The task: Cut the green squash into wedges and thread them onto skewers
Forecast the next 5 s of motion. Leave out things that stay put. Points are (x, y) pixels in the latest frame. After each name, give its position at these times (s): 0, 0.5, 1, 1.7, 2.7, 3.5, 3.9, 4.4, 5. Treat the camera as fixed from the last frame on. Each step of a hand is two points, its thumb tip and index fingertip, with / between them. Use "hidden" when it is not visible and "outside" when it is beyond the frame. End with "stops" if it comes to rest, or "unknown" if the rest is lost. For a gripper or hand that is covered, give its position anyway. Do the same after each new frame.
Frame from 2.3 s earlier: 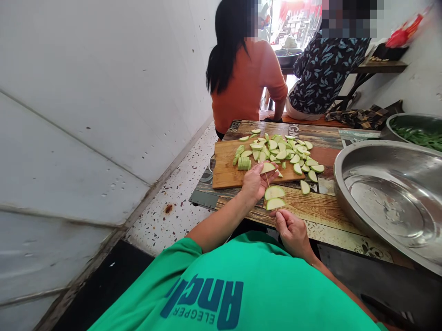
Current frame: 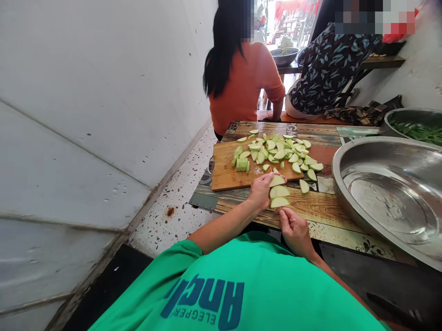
bamboo skewer with squash slices: (280, 197) (290, 194) (285, 197) (273, 201) stops
green squash slice: (278, 181) (284, 179) (279, 180) (266, 186) stops
green squash slice: hidden hidden (264, 162) (260, 169) (261, 169) stops
left hand: (277, 172)/(280, 175) (271, 163)/(265, 158) (263, 161)/(259, 159) (256, 168)/(258, 165) (260, 167)/(259, 165) (258, 167)/(258, 165) (259, 169)/(260, 165) stops
right hand: (279, 212)/(274, 216) (291, 208)/(284, 213) (287, 213)/(281, 216) (277, 215)/(272, 220) stops

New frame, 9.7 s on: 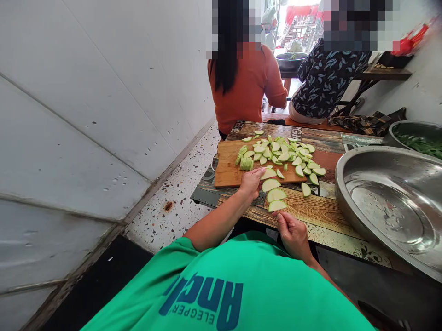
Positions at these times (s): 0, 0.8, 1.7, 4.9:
bamboo skewer with squash slices: (277, 200) (278, 201) (279, 200) (403, 211)
green squash slice: (271, 185) (272, 185) (273, 185) (395, 196)
green squash slice: (269, 174) (270, 175) (267, 175) (392, 188)
left hand: (267, 169)/(269, 167) (267, 170)/(270, 168) (266, 172)/(268, 170) (249, 175)/(255, 158)

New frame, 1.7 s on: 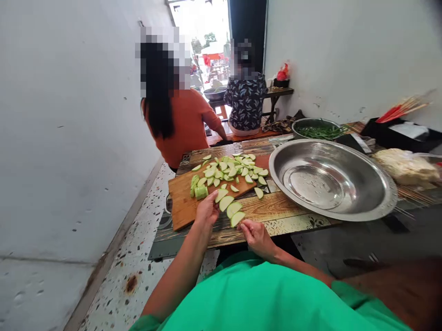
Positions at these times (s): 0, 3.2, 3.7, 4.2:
bamboo skewer with squash slices: (235, 214) (312, 181) stops
green squash slice: (227, 202) (305, 173) stops
green squash slice: (221, 195) (301, 168) stops
left hand: (218, 192)/(220, 190) (206, 201)/(206, 184) (210, 197)/(209, 193) unknown

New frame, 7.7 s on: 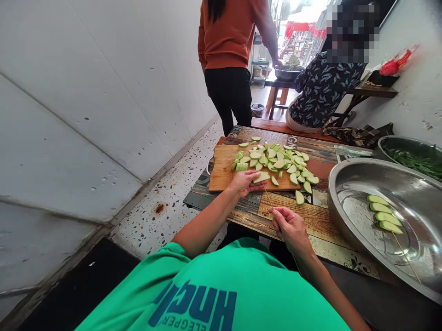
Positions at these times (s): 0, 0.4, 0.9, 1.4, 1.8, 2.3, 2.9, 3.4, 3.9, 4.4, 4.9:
green squash slice: (262, 177) (263, 177) (263, 177) (264, 178) (264, 179) (264, 179) (264, 181) (264, 179) (265, 180) (267, 181) (271, 179)
left hand: (262, 174)/(261, 172) (263, 174)/(262, 172) (263, 173)/(262, 172) (264, 174)/(264, 173) (264, 173)/(265, 174) (265, 174)/(264, 175) (263, 176)/(266, 176) (263, 174)/(265, 174) (264, 174)/(266, 175) (266, 175)/(268, 177) (266, 171)/(271, 172)
right hand: (272, 209)/(268, 212) (271, 207)/(267, 211) (269, 206)/(267, 208) (268, 203)/(264, 208) (268, 202)/(265, 206) (269, 202)/(264, 205) (270, 201)/(266, 205) (268, 200)/(265, 201) (271, 199)/(267, 203) (269, 197)/(266, 198) (273, 197)/(272, 196)

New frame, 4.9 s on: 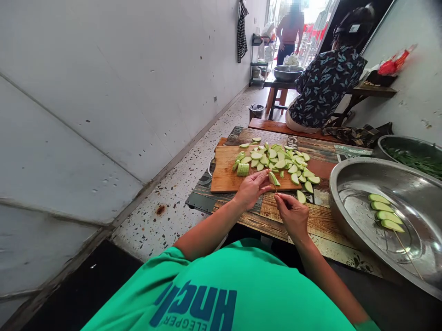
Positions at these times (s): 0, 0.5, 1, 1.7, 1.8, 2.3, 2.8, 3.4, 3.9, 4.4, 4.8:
green squash slice: (274, 179) (269, 181) (268, 187) (286, 200) (285, 200) (283, 201) (283, 200) (276, 202) (272, 205) stops
green squash slice: hidden hidden hidden hidden hidden hidden (248, 160) (258, 181) (258, 178) stops
left hand: (268, 171)/(273, 172) (268, 174)/(269, 177) (270, 182)/(270, 184) (249, 177)/(254, 160) (246, 177)/(252, 162) (248, 175)/(257, 169) (246, 173)/(249, 173) (263, 176)/(260, 174) (258, 177)/(255, 174) (256, 175)/(260, 173) (257, 175)/(260, 174)
right hand: (276, 197)/(274, 196) (273, 202)/(269, 202) (273, 207)/(268, 209) (287, 207)/(281, 210) (286, 207)/(281, 210) (284, 208)/(279, 211) (284, 208)/(278, 211) (279, 211)/(273, 213) (275, 215)/(271, 219) stops

